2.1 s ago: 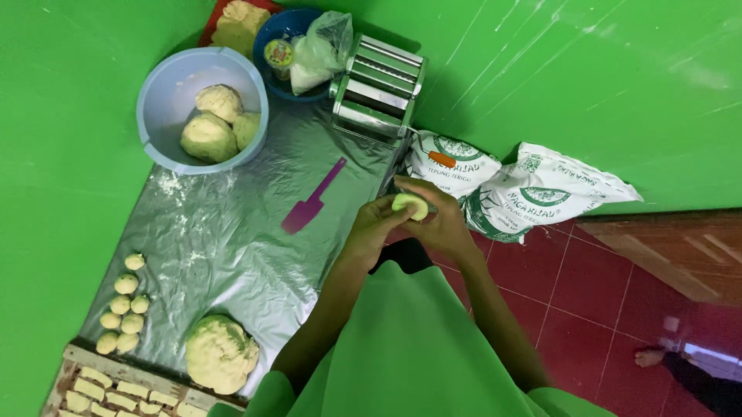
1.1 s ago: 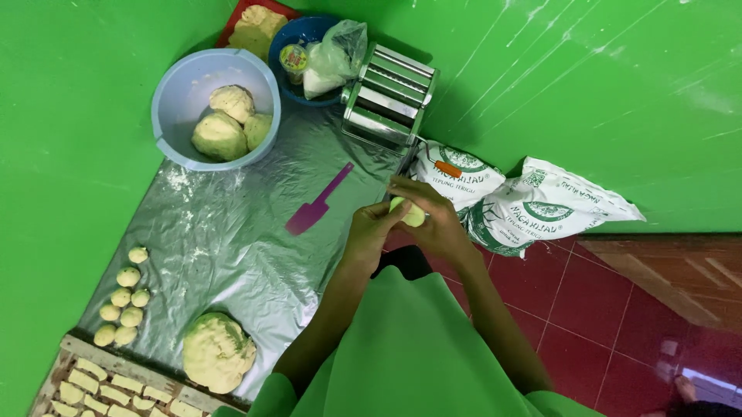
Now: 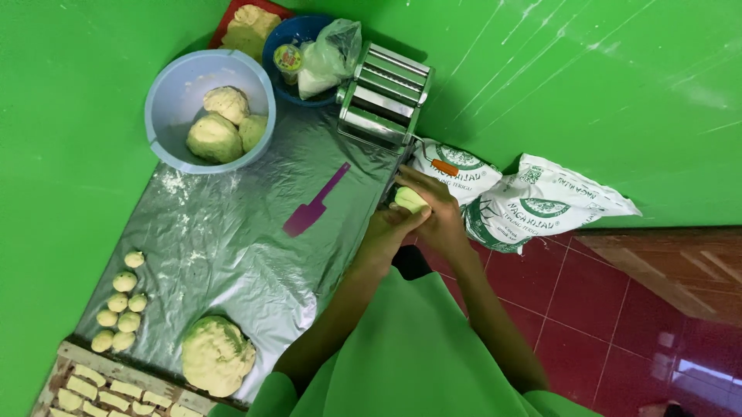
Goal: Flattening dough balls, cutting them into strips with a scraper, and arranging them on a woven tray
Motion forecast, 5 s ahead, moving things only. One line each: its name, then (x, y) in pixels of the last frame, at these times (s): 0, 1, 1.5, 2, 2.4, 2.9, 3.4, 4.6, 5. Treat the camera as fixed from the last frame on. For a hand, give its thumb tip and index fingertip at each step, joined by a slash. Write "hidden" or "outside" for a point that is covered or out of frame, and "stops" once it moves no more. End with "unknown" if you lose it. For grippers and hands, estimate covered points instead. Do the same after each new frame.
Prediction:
small piece of yellow dough: (410, 200) (408, 202) (402, 198) (414, 206) (429, 210) (434, 225) (434, 219) (414, 210) (412, 206)
left hand: (430, 213)/(421, 225) (394, 193)/(393, 198) (384, 185)/(379, 177) (413, 204)/(406, 194) (437, 213)/(425, 190) (441, 225)/(428, 198) (429, 212)/(417, 198) (410, 203)/(402, 194) (410, 208)/(403, 203)
right hand: (401, 198)/(395, 175) (385, 240)/(407, 169) (414, 201)/(412, 189) (418, 220)/(421, 196) (425, 225)/(430, 201) (419, 223)/(419, 198) (421, 214)/(418, 192) (421, 216)/(422, 209) (421, 211)/(421, 203)

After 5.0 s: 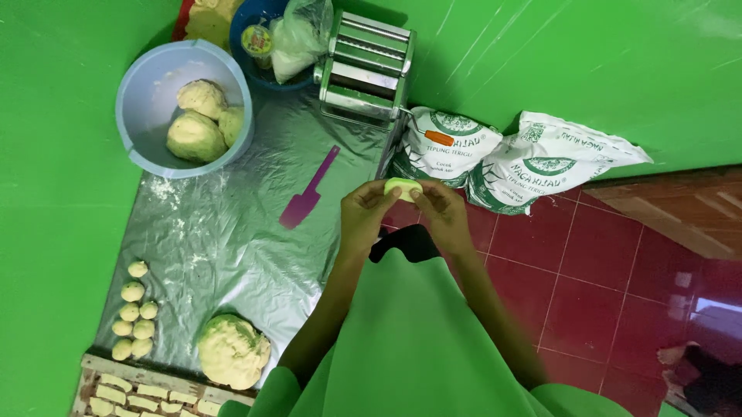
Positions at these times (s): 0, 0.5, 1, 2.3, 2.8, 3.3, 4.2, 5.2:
small piece of yellow dough: (403, 188) (384, 141) (377, 71) (379, 71) (382, 75) (381, 87) stops
pasta machine crank with orange grip: (439, 138) (439, 138) (439, 138) (447, 152) (482, 91) (464, 69) (450, 142) (463, 82)
left hand: (400, 191)/(393, 185) (389, 142)/(382, 132) (383, 63)/(386, 55) (388, 58)/(386, 53) (390, 64)/(390, 48) (345, 112)/(350, 107) (362, 87)/(372, 86) (372, 100)/(371, 99)
right hand: (413, 192)/(412, 184) (413, 182)/(415, 175) (433, 156)/(436, 149) (441, 155)/(452, 158) (474, 96)/(479, 96) (456, 74)/(468, 54) (444, 147)/(452, 152) (461, 80)/(467, 90)

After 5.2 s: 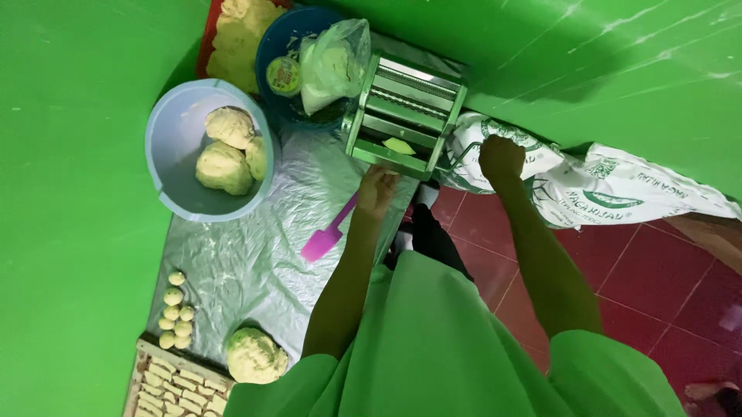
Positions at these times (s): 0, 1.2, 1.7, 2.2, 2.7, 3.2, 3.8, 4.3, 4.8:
small piece of yellow dough: (398, 147) (396, 165) (398, 171) (402, 169) (403, 170) (404, 171) (401, 176) (408, 179) (408, 183)
pasta machine crank with orange grip: (487, 147) (495, 203) (518, 137) (493, 148) (479, 205) (507, 207) (521, 127) (481, 197) (499, 227)
left hand: (382, 167)/(380, 168) (385, 169)/(389, 165) (383, 170)/(388, 167) (385, 169)/(391, 169) (384, 169)/(392, 167) (380, 173)/(391, 169) (376, 177)/(387, 175) (381, 183)/(393, 182) (384, 197)/(392, 194)
right hand: (485, 144)/(492, 152) (483, 207)/(487, 196) (514, 135)/(523, 135) (489, 146)/(500, 148) (475, 206)/(485, 205) (493, 213)/(502, 201) (520, 128)/(519, 130) (478, 199)/(485, 198) (492, 223)/(497, 213)

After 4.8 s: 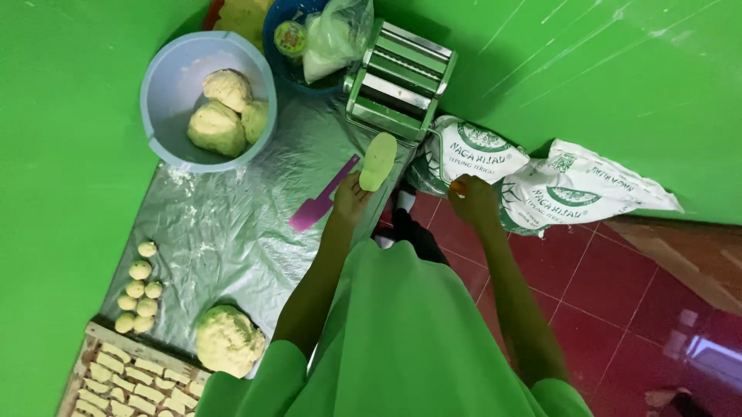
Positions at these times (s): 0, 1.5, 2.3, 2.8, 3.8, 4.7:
small piece of yellow dough: (378, 161) outside (146, 415) outside stops
purple plastic scraper: (320, 202) (320, 202) (320, 202) (320, 202) (219, 262) (215, 267)
pasta machine crank with orange grip: (459, 186) (385, 225) hidden hidden hidden hidden
left hand: (355, 171)/(362, 172) (315, 323)/(319, 319) (272, 303)/(274, 304) (245, 304)/(244, 305) (217, 291)/(196, 294) (218, 292)/(194, 291)
right hand: (452, 188)/(456, 182) (277, 288)/(285, 281) (222, 280)/(227, 275) (201, 227)/(193, 219) (218, 276)/(205, 274) (218, 280)/(206, 275)

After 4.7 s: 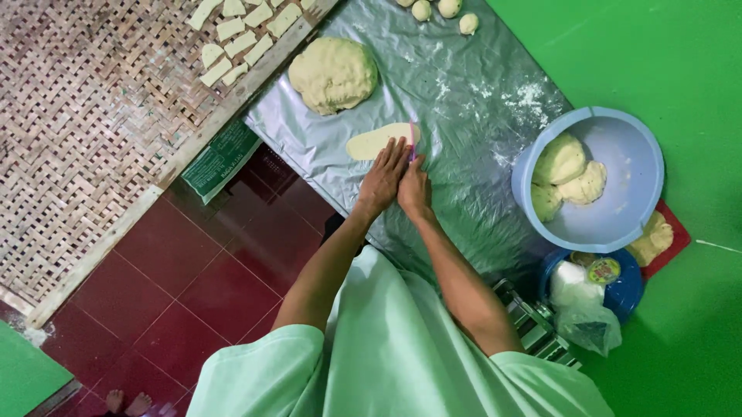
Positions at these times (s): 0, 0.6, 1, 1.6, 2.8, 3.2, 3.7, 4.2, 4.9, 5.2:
purple plastic scraper: (414, 148) (416, 134) (429, 138) (431, 168) (418, 156) (414, 150) (422, 147) (424, 150) (427, 150) (425, 165)
left hand: (400, 172)/(411, 147) (402, 169)/(411, 140) (387, 165)/(390, 138) (394, 185)/(395, 161) (413, 184)/(411, 159) (399, 177)/(402, 150) (390, 181)/(396, 158) (395, 192)/(400, 165) (394, 198)/(400, 170) (390, 197)/(399, 171)
right hand: (411, 173)/(420, 158) (413, 152)/(419, 146) (420, 171)/(434, 153) (426, 197)/(437, 184) (414, 181)/(421, 170) (406, 178)/(421, 161) (416, 172)/(425, 160) (417, 177)/(431, 161) (422, 179)/(434, 163) (419, 195)/(431, 178)

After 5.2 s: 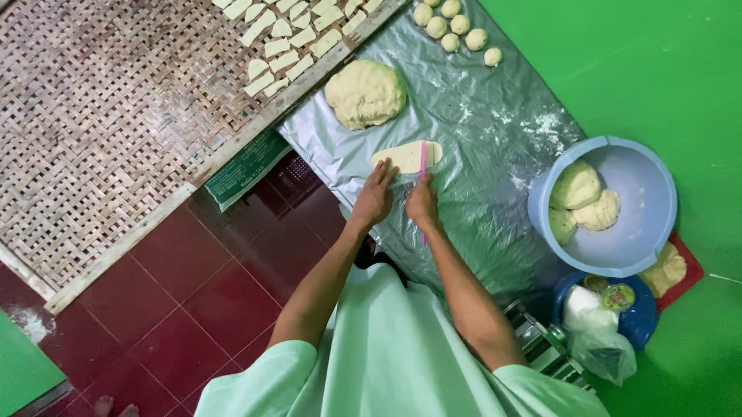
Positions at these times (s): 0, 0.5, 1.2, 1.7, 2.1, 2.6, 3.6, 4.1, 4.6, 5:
purple plastic scraper: (423, 169) (423, 207) (412, 175) (409, 171) (411, 170) (417, 166) (411, 183) (411, 173) stops
left hand: (388, 193)/(397, 168) (386, 198)/(393, 172) (402, 189)/(406, 165) (399, 187)/(406, 164) (383, 180)/(394, 155) (384, 183)/(387, 161) (382, 181)/(392, 160) (402, 190)/(404, 165) stops
right hand: (416, 193)/(428, 178) (417, 227)/(426, 216) (406, 199)/(414, 187) (399, 191)/(412, 178) (404, 192)/(415, 179) (406, 189)/(418, 177) (404, 202)/(408, 198) (402, 198)/(413, 183) (403, 197)/(414, 185) (402, 191)/(412, 181)

